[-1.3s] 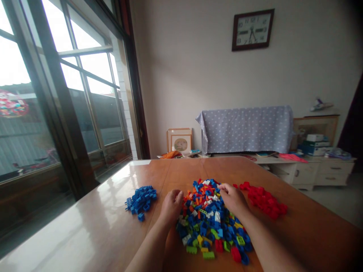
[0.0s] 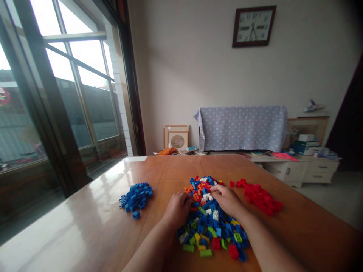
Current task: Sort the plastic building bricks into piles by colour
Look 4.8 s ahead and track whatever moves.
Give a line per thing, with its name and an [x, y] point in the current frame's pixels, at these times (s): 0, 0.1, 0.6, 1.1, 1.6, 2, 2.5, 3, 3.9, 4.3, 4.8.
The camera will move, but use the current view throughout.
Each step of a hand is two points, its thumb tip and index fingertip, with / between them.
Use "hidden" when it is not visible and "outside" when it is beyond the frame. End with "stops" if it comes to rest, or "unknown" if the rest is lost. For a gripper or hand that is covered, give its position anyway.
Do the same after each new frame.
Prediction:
pile of mixed-colour bricks: [210, 219] [210, 219] [210, 219] [210, 219] [210, 219] [210, 219] [208, 214] [208, 210] [211, 216] [210, 219] [210, 221]
left hand: [190, 201]/[192, 201] [191, 201]/[193, 202] [194, 197]/[196, 198] [193, 193]/[195, 192] [193, 191]/[195, 190] [200, 201]/[197, 192] [208, 222]/[201, 198] [208, 220]/[201, 198] [208, 219]/[194, 192] [205, 217]/[191, 192] [194, 207]/[186, 194]
right hand: [215, 194]/[211, 192] [214, 194]/[210, 192] [210, 193]/[206, 191] [212, 190]/[208, 189] [217, 185]/[213, 184] [221, 181]/[220, 180] [213, 176]/[213, 170] [191, 178]/[191, 175] [193, 190]/[193, 193] [192, 194]/[188, 195] [206, 175]/[203, 175]

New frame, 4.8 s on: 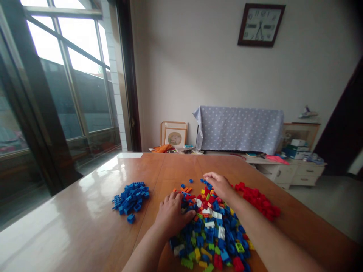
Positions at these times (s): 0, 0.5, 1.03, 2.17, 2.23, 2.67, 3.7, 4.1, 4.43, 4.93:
pile of mixed-colour bricks: [211, 228] [212, 224] [210, 226] [212, 226] [211, 226] [209, 224] [200, 235] [202, 236] [204, 231] [205, 233]
left hand: [195, 213]/[186, 197] [204, 222]/[196, 199] [203, 219]/[191, 196] [199, 214]/[193, 200] [198, 213]/[193, 202] [190, 199]/[188, 202] [173, 185]/[175, 197] [176, 188]/[174, 201] [175, 187]/[174, 200] [188, 195]/[186, 205]
right hand: [208, 178]/[203, 178] [204, 185]/[204, 182] [195, 193]/[191, 193] unknown

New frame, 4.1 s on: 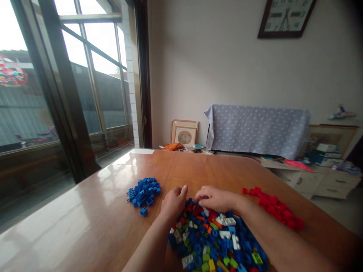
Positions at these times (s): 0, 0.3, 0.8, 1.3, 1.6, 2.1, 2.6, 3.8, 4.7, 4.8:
pile of mixed-colour bricks: [216, 237] [217, 233] [219, 235] [222, 235] [224, 238] stops
left hand: [188, 186]/[185, 198] [187, 185]/[186, 197] [201, 194]/[198, 204] [200, 193]/[197, 203] [200, 192]/[197, 201] [199, 191]/[197, 200] [204, 196]/[202, 206] [195, 193]/[192, 204] [211, 198]/[212, 202] [210, 197]/[212, 201]
right hand: [202, 202]/[195, 203] [207, 185]/[203, 185] [211, 193]/[206, 195] [232, 191]/[228, 192] [243, 189]/[237, 190] [242, 197]/[237, 198] [237, 199]/[231, 196] [243, 204]/[244, 206] [236, 202]/[229, 197] [239, 199]/[232, 196]

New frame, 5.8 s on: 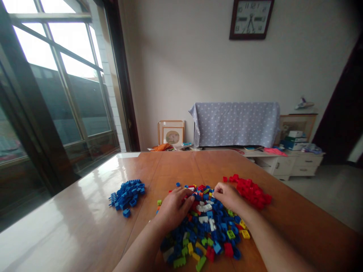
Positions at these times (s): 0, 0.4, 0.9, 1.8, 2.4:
white brick: hidden [210, 200] [210, 204] [220, 177] [225, 169]
left hand: [194, 198]/[196, 195] [195, 201]/[198, 197] [196, 208]/[201, 202] [183, 191]/[184, 188] [173, 185]/[173, 187]
right hand: [215, 194]/[215, 195] [212, 198]/[209, 198] [207, 211]/[205, 206] [221, 178]/[220, 179] [224, 168]/[224, 170]

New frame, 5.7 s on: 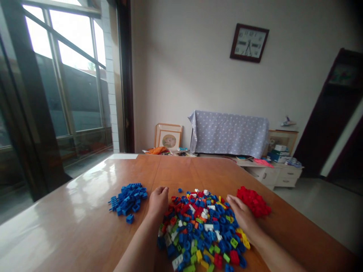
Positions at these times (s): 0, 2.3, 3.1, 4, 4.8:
white brick: hidden [216, 186] [224, 183] stops
left hand: [169, 188]/[170, 192] [178, 188]/[178, 192] [178, 187]/[177, 193] [182, 192]/[182, 194] [196, 215]/[197, 201]
right hand: [230, 198]/[227, 196] [218, 187]/[217, 187] [224, 179]/[222, 179] [203, 191]/[201, 183] [200, 201]/[195, 198]

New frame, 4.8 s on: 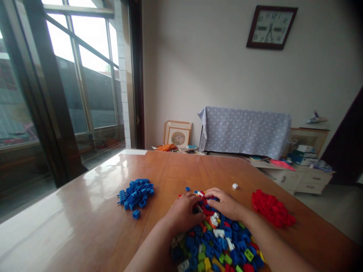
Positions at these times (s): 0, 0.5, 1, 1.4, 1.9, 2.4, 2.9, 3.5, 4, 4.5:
small white brick: hidden [208, 194] [208, 194] [208, 196] [232, 184] [233, 192] [233, 187] stops
left hand: [204, 217]/[206, 202] [195, 207]/[201, 206] [194, 206]/[200, 200] [196, 204]/[200, 201] [194, 199]/[197, 196] [193, 198]/[196, 197] [193, 198]/[196, 197] [193, 198]/[196, 197] [196, 201]/[200, 199] [193, 200]/[196, 196]
right hand: [209, 202]/[204, 198] [213, 196]/[209, 193] [212, 197]/[204, 191] [212, 200]/[204, 198] [233, 184]/[232, 183] [238, 188]/[236, 187] [244, 183]/[243, 176] [240, 188]/[238, 185] [239, 210]/[240, 210] [232, 210]/[235, 210]

